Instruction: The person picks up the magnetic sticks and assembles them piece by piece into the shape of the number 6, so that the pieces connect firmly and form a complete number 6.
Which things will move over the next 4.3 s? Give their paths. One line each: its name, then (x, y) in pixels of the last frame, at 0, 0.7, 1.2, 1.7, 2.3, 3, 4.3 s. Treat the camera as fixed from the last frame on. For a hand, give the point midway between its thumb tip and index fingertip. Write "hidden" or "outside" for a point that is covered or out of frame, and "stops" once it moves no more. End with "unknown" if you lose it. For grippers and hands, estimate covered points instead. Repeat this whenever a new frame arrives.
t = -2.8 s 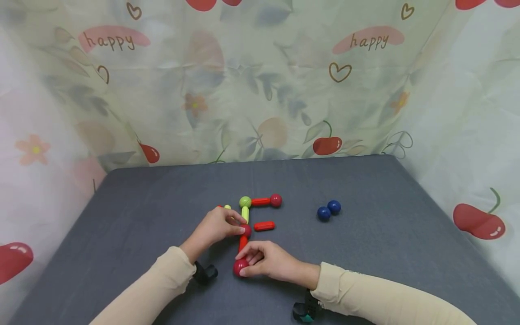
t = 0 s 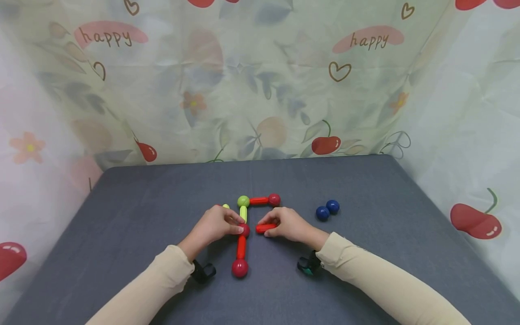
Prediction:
right hand: (261, 227) (255, 228) (255, 228) (255, 227) (273, 214) (311, 200) (264, 226)

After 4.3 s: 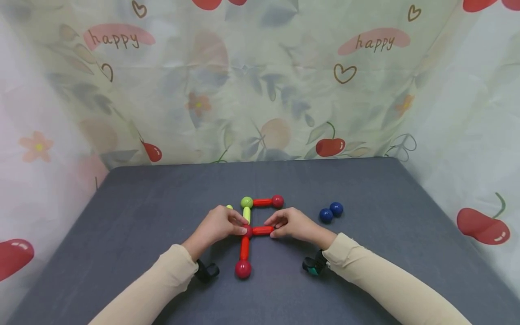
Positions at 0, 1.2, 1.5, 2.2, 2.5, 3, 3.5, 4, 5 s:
red magnetic stick: hidden (221, 214) (221, 215) (229, 208) (256, 223) (271, 256) stops
left hand: (248, 226) (222, 207) (223, 209) (233, 203) (259, 217) (274, 251) (277, 254) (277, 254) (266, 224)

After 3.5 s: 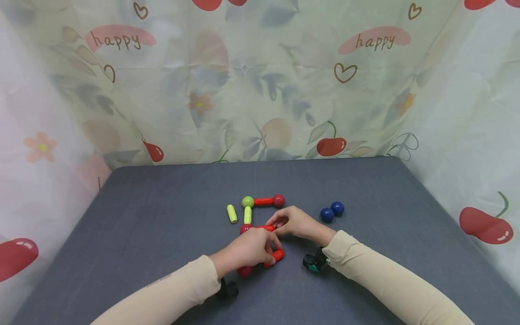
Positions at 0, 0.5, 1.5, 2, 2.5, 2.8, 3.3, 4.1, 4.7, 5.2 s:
left hand: (278, 253) (278, 253) (266, 223) (248, 216) (252, 225) stops
right hand: (269, 227) (270, 227) (269, 228) (269, 228) (269, 228) (269, 228) (271, 223) (267, 244) (267, 253) (266, 255)

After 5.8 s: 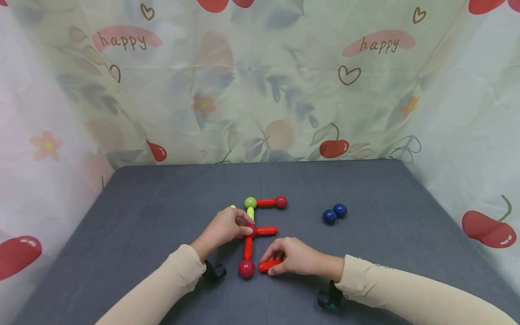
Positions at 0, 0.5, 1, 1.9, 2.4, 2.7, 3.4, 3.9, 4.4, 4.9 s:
right hand: (265, 264) (262, 265) (267, 264) (267, 263) (267, 263) (268, 259) (310, 210) (318, 206) (317, 214) (316, 221)

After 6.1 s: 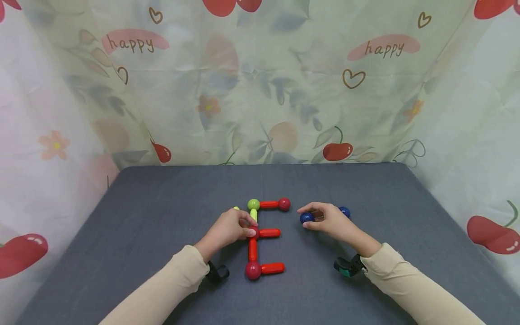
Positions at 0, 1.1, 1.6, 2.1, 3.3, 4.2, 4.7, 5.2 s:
blue magnetic ball: (307, 219) (289, 231) stops
left hand: (257, 228) (257, 228) (257, 228) (257, 228) (257, 228) (236, 207) stops
right hand: (299, 217) (282, 229) stops

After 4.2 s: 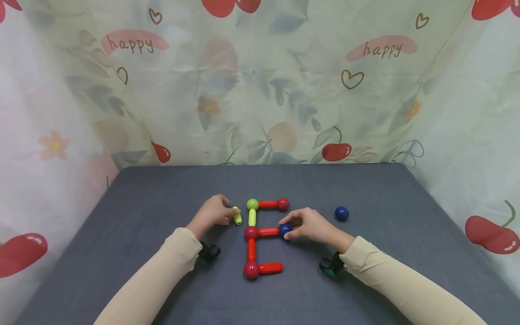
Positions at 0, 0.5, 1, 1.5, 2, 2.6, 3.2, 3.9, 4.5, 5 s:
lime green magnetic stick: (237, 216) (234, 218) (236, 214) (261, 221) (276, 247) (280, 253) stops
left hand: (236, 207) (236, 213) (238, 209) (263, 215) (278, 241) (282, 248) (282, 249) (261, 219) (256, 227) (256, 227)

